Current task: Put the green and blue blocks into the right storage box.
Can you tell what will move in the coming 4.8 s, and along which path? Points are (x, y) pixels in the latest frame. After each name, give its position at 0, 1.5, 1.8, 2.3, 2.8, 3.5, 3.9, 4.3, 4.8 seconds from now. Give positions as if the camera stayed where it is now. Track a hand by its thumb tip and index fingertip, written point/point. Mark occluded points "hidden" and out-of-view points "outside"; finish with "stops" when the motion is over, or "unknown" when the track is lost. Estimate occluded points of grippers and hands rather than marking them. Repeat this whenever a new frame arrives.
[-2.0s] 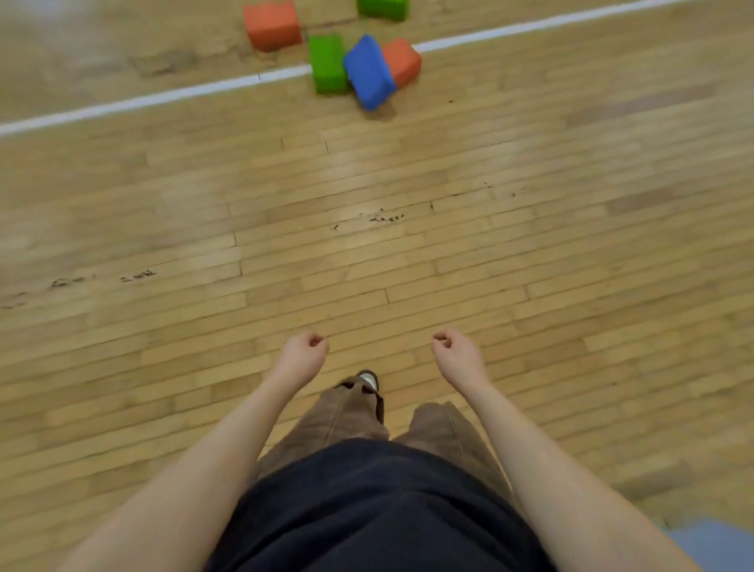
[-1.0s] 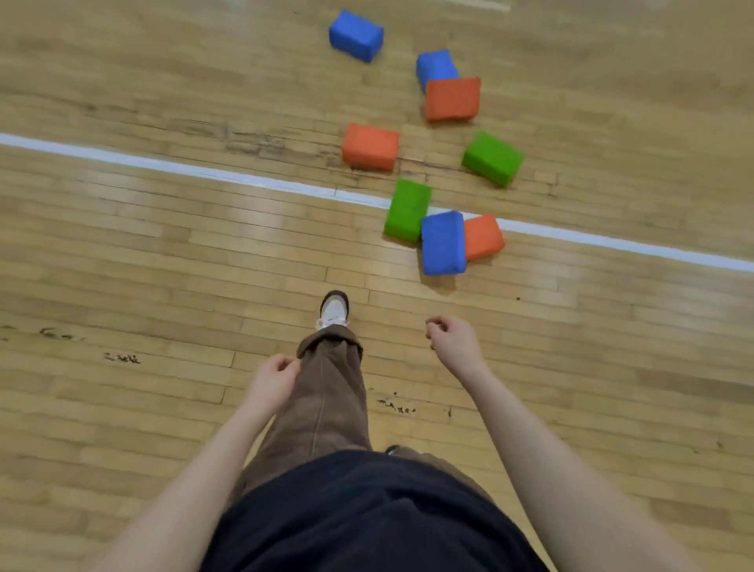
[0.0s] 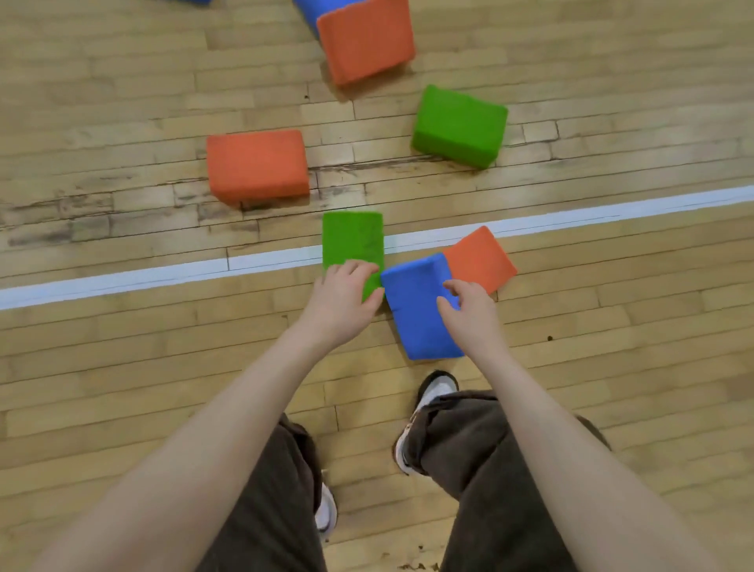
green foam block: (353, 250) (356, 254) (358, 253) (355, 245) (365, 226) (431, 502) outside outside outside
blue foam block: (423, 307) (414, 271) (415, 273) (414, 272) (450, 286) (471, 539) outside outside outside
left hand: (378, 287)/(375, 264) (360, 274)/(340, 247) (363, 284)/(338, 253) (360, 263)/(347, 236) (390, 290)/(374, 234) unknown
right hand: (440, 297)/(445, 283) (399, 268)/(419, 247) (393, 274)/(411, 251) (396, 271)/(416, 248) (457, 277)/(498, 222) unknown

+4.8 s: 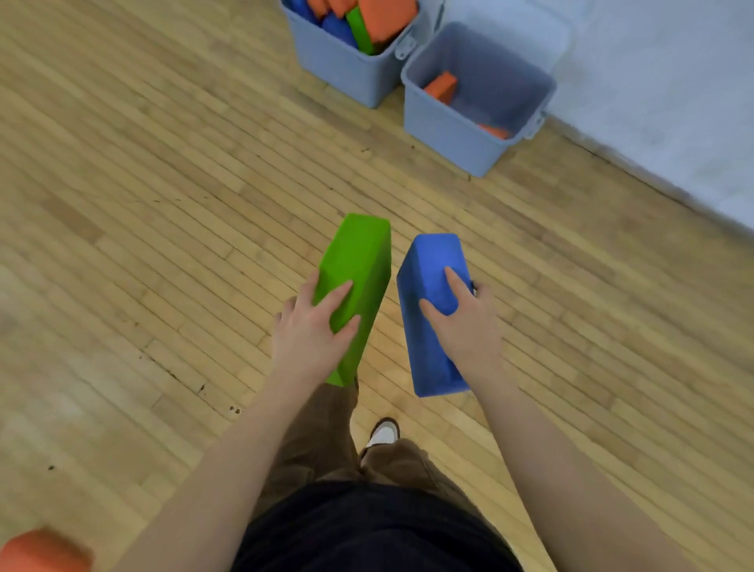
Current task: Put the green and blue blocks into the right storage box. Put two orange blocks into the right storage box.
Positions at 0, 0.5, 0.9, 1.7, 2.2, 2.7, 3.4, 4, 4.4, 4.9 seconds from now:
green foam block: (353, 292) (341, 154) (449, 77) (464, 41) (468, 65) (468, 65) hidden hidden hidden hidden
blue foam block: (436, 314) (420, 210) (487, 202) (494, 140) (476, 131) (476, 131) (476, 131) hidden hidden hidden
left hand: (358, 315)/(348, 278) (334, 101)/(326, 75) (467, 2)/outside outside outside outside (547, 197)/(542, 204) (470, 393)/(464, 393) (300, 548)/(302, 539) outside
right hand: (427, 297)/(452, 266) (387, 83)/(408, 62) (514, 28)/(540, 21) outside outside outside (480, 104)/(477, 117) (389, 311)/(383, 315) (232, 416)/(235, 412) outside

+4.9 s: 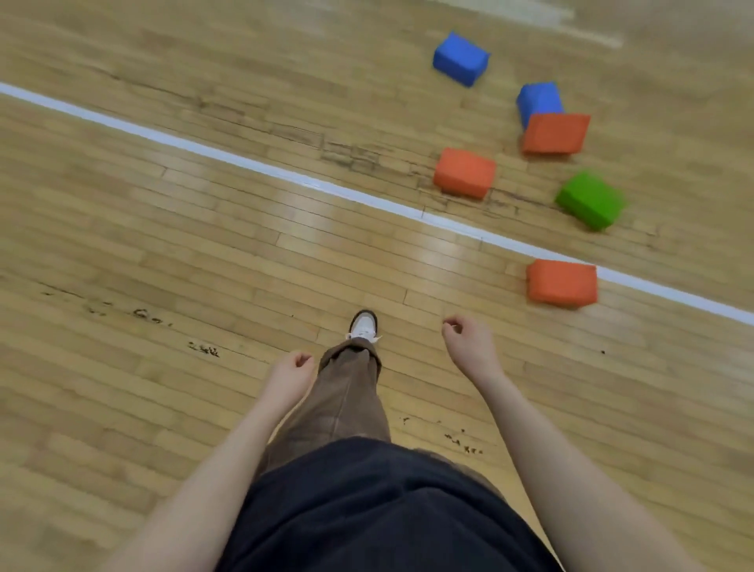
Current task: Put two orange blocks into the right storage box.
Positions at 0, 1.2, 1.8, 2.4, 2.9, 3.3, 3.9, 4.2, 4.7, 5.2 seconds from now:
orange foam block: (464, 173) (464, 173) (463, 177) (460, 174) (480, 137) (494, 119) (499, 122) (493, 124) (483, 134) (488, 106)
orange foam block: (555, 133) (555, 133) (555, 133) (555, 133) (555, 133) (558, 130) (560, 139) (539, 137) (525, 143) (526, 125)
left hand: (313, 356)/(314, 357) (524, 21)/(520, 25) (473, 148)/(474, 138) (470, 151)/(473, 147) (486, 132)/(490, 123) (504, 115)/(506, 100) (509, 118)/(509, 104) (507, 116)/(506, 104) (496, 127)/(495, 114) (507, 94)/(507, 82)
right hand: (448, 324)/(442, 322) (552, 48)/(554, 51) (477, 158)/(491, 149) (472, 166)/(483, 151) (499, 132)/(502, 123) (526, 116)/(535, 107) (535, 124)/(543, 116) (528, 128)/(535, 123) (509, 128)/(529, 122) (517, 107)/(534, 99)

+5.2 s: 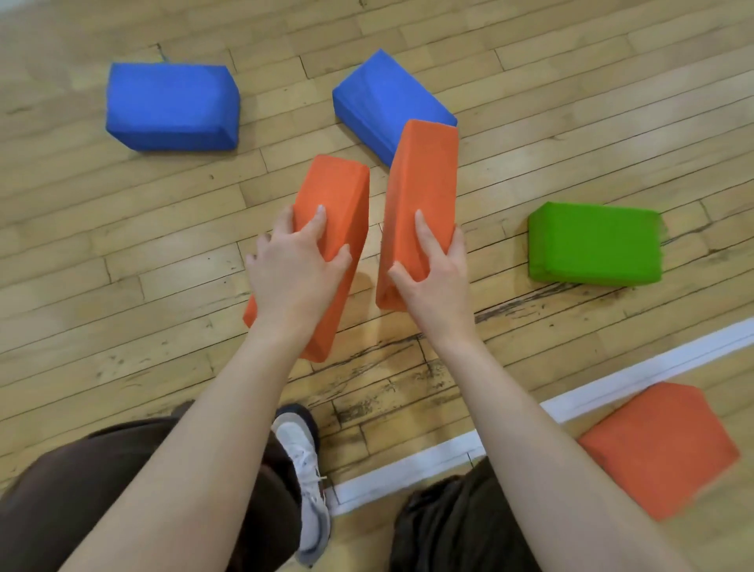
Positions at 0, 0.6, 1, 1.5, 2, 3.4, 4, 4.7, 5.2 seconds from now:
orange foam block: (418, 213) outside hidden hidden hidden hidden hidden hidden outside

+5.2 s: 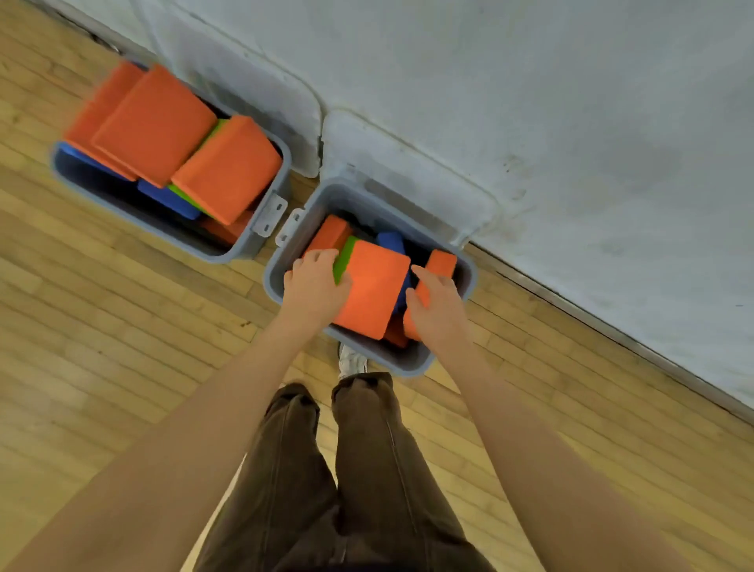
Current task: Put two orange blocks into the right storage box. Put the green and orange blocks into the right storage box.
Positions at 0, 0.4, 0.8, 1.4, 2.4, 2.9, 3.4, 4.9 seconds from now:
left hand: (344, 268)/(334, 245) (190, 395)/(180, 376) outside outside outside outside outside outside
right hand: (412, 285)/(415, 261) (294, 350)/(284, 331) (211, 546)/(207, 522) outside outside outside outside outside

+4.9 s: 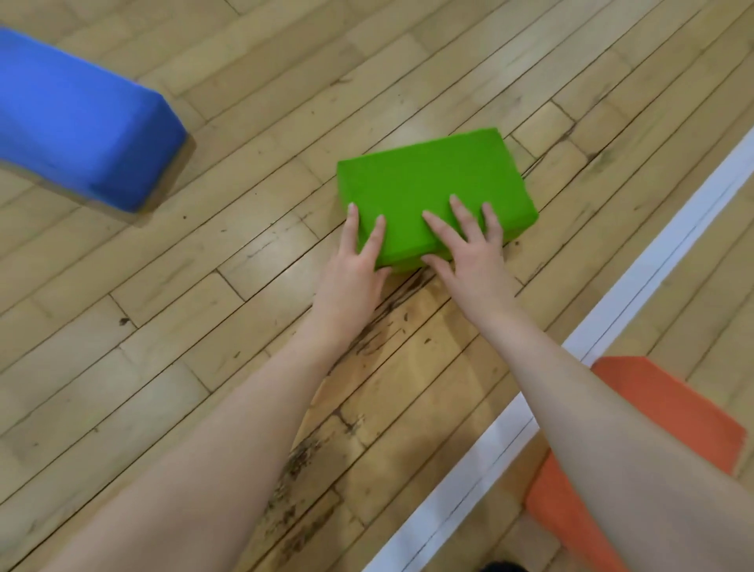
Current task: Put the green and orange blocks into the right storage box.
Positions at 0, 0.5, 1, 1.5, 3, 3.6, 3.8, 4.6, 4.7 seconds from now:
green foam block: (434, 197) (415, 272) (420, 259) (539, 333) outside hidden hidden hidden hidden
orange foam block: (642, 454) (642, 454) (642, 454) (637, 467) outside hidden hidden hidden hidden
left hand: (383, 273)/(376, 222) (344, 312)/(331, 290) (379, 338)/(365, 260) (536, 436)/(533, 364) unknown
right hand: (425, 256)/(428, 213) (387, 285)/(387, 265) (446, 268)/(466, 227) (600, 445)/(649, 429) unknown

